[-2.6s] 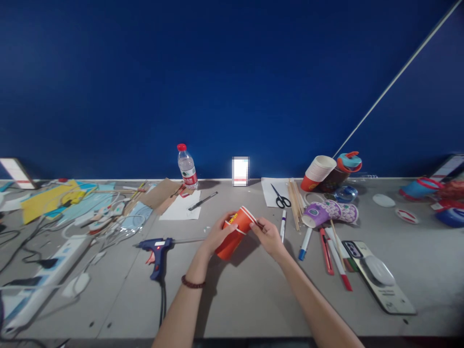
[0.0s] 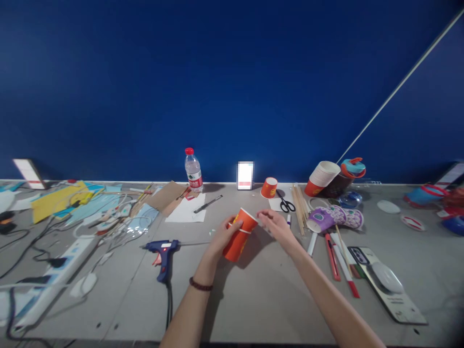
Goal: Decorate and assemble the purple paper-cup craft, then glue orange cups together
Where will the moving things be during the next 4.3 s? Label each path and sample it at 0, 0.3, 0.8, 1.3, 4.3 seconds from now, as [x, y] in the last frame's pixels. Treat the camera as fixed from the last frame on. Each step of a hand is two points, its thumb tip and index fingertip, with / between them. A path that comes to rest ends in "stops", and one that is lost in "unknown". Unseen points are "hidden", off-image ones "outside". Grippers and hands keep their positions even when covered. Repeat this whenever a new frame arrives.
stacked orange paper cups: [239, 236] [241, 241] [241, 242] [241, 242] [206, 229]
blue hot glue gun: [165, 252] [165, 252] [165, 252] [165, 252] [260, 228]
left hand: [243, 221]/[244, 220] [248, 227]/[248, 227] [239, 217]/[247, 225] [248, 232]/[249, 223] [209, 213]/[213, 209]
right hand: [259, 215]/[257, 214] [252, 244]/[249, 239] [255, 244]/[254, 247] [254, 243]/[251, 243] [246, 242]/[251, 238]

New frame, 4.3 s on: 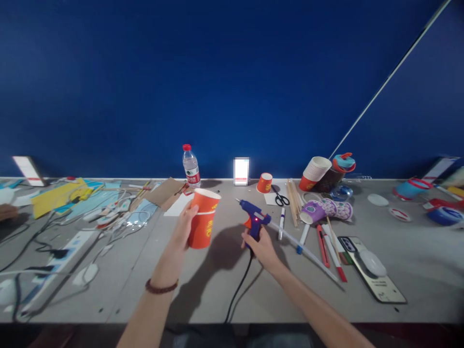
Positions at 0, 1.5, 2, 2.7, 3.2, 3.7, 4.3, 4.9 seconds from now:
stacked orange paper cups: [203, 219] [221, 219] [222, 220] stops
blue hot glue gun: [254, 218] [267, 224] [261, 227] stops
left hand: [206, 204]/[210, 201] [221, 208]/[221, 203] [222, 209]/[223, 202] [223, 212]/[226, 205] stops
right hand: [242, 232]/[246, 229] [259, 229]/[256, 229] [254, 233]/[253, 236] [253, 234]/[254, 239] [254, 234]/[257, 242] [254, 233]/[259, 243] stops

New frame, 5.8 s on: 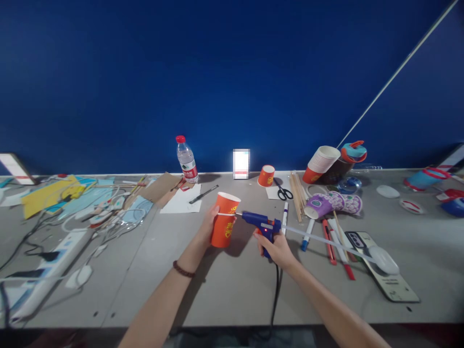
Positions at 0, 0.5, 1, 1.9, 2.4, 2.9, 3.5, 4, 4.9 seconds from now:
stacked orange paper cups: [225, 220] [226, 221] [227, 221] [222, 217] [210, 210] [212, 213] [215, 217] [223, 226] [225, 229]
blue hot glue gun: [265, 227] [261, 233] [264, 231] [270, 226] [262, 226] [248, 242] [246, 243] [246, 247] [246, 247]
left hand: [221, 205]/[230, 209] [221, 203]/[233, 211] [220, 204]/[234, 212] [216, 201]/[226, 208] [205, 198]/[211, 198] unknown
right hand: [254, 232]/[255, 238] [254, 238]/[253, 239] [255, 236]/[253, 237] [259, 229]/[257, 229] [256, 227]/[258, 242] [244, 245]/[253, 257] [241, 249]/[257, 256] [241, 229]/[235, 219] [243, 232]/[243, 237]

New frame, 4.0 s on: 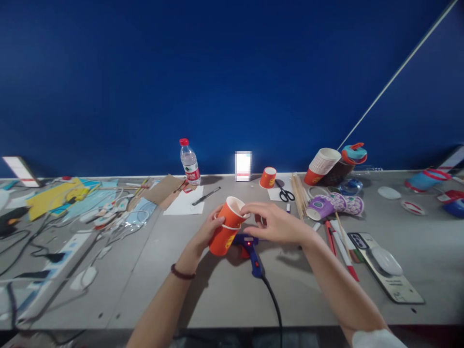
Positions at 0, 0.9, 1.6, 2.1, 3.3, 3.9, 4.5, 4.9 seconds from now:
left hand: [226, 218]/[233, 206] [229, 221]/[235, 210] [227, 219]/[233, 207] [228, 218]/[232, 208] [229, 219]/[234, 209] [229, 219]/[235, 210] [228, 220]/[235, 210] [229, 218]/[227, 196]
right hand: [245, 229]/[240, 220] [247, 233]/[246, 238] [245, 231]/[246, 237] [244, 232]/[246, 234] [246, 234]/[250, 236] [239, 236]/[238, 236] stops

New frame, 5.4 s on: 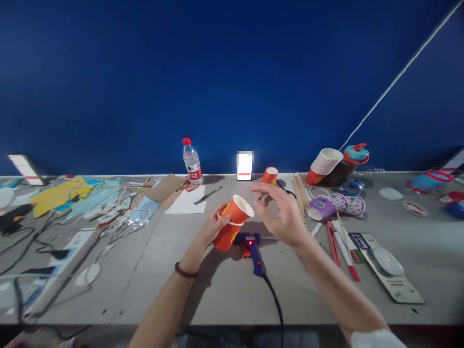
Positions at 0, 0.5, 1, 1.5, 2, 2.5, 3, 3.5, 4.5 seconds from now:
left hand: [231, 216]/[232, 203] [230, 214]/[233, 204] [224, 207]/[236, 206] [230, 213]/[237, 208] stops

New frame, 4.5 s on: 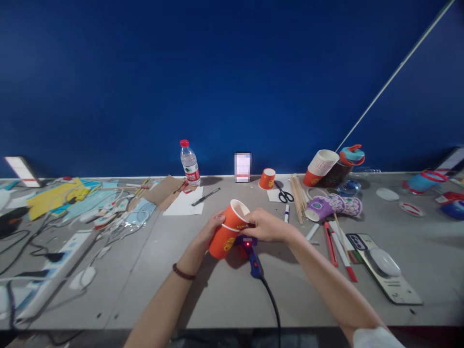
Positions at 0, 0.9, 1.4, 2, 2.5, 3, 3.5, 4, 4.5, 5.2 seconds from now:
stacked orange paper cups: [228, 230] [221, 220] [219, 218] [223, 224] [226, 228] stops
left hand: [228, 216]/[237, 212] [215, 206]/[229, 211] [212, 204]/[226, 208] [221, 210]/[232, 206] [226, 215]/[233, 212] stops
right hand: [240, 232]/[245, 238] [249, 204]/[239, 186] [253, 175]/[246, 163] [237, 225]/[234, 216] [235, 233]/[241, 234] [236, 234]/[243, 235] [236, 234]/[249, 235] [235, 236]/[243, 237] [234, 234]/[236, 234] [233, 235]/[239, 236]

